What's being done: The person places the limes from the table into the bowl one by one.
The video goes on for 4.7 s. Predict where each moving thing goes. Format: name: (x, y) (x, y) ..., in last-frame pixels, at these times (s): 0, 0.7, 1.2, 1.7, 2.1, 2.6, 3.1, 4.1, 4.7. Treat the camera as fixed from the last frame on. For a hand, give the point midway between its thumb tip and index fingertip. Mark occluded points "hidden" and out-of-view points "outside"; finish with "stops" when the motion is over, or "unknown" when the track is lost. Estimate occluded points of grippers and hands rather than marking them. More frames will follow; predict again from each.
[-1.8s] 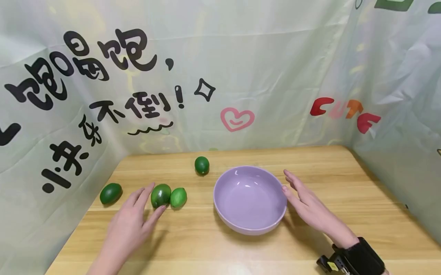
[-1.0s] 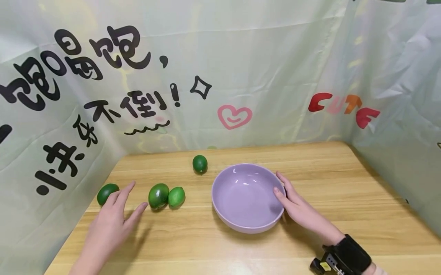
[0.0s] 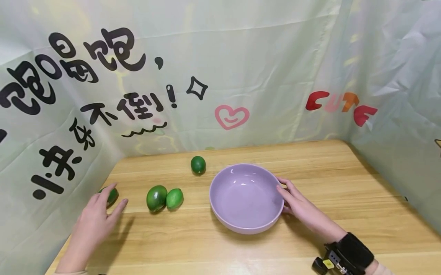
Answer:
left hand: (123, 191) (115, 190) (111, 190) (111, 191) stops

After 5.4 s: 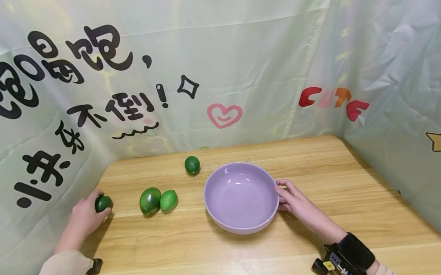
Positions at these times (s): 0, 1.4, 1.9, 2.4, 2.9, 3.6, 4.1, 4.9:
large dark green lime: (103, 204) (116, 202) (129, 201) (140, 202) (151, 201) (167, 195) (179, 192) (205, 194)
left hand: (107, 201) (123, 200) (139, 198) (150, 200) (161, 198) (177, 194) (189, 190) (216, 194)

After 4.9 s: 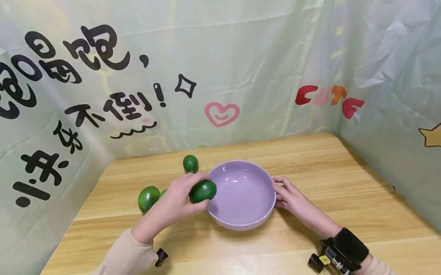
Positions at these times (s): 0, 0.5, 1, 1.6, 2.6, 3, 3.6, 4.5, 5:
large dark green lime: (203, 192) (225, 197) (235, 201) (239, 204) stops
left hand: (214, 192) (235, 197) (245, 203) (249, 206) (250, 209) (252, 208) (250, 207) (244, 200) (237, 192)

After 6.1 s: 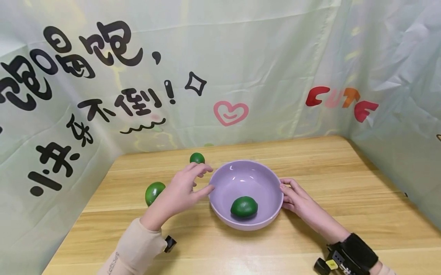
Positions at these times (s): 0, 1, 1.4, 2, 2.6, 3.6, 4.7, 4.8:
large glossy lime with a yellowish patch: (155, 193) (155, 193) (155, 193) (155, 193) (156, 194) (156, 194) (152, 201) (151, 201)
left hand: (217, 181) (179, 183) (169, 190) (161, 199) (160, 197) (162, 196) (159, 202) (158, 203)

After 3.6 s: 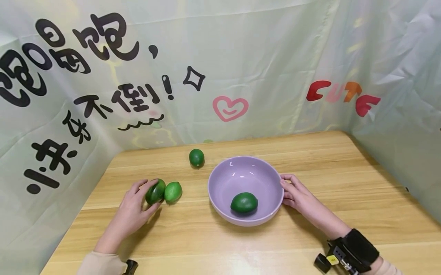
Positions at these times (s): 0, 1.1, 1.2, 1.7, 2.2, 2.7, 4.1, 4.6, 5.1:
large glossy lime with a yellowish patch: (155, 192) (150, 198) (150, 199) (149, 200) (148, 201) (147, 201) (146, 197) (149, 194) (157, 188)
left hand: (161, 193) (158, 199) (158, 200) (158, 199) (157, 200) (156, 200) (155, 194) (159, 192) (168, 185)

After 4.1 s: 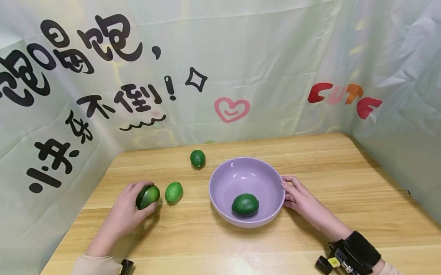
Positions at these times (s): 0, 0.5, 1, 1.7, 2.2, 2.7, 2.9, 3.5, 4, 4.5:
large glossy lime with a yellowish patch: (147, 197) (151, 194) (159, 187) (178, 181) (192, 176) (206, 174) (211, 174) (224, 176) (231, 177) (234, 178)
left hand: (157, 194) (161, 192) (170, 185) (189, 179) (203, 175) (217, 174) (222, 174) (234, 176) (241, 179) (244, 180)

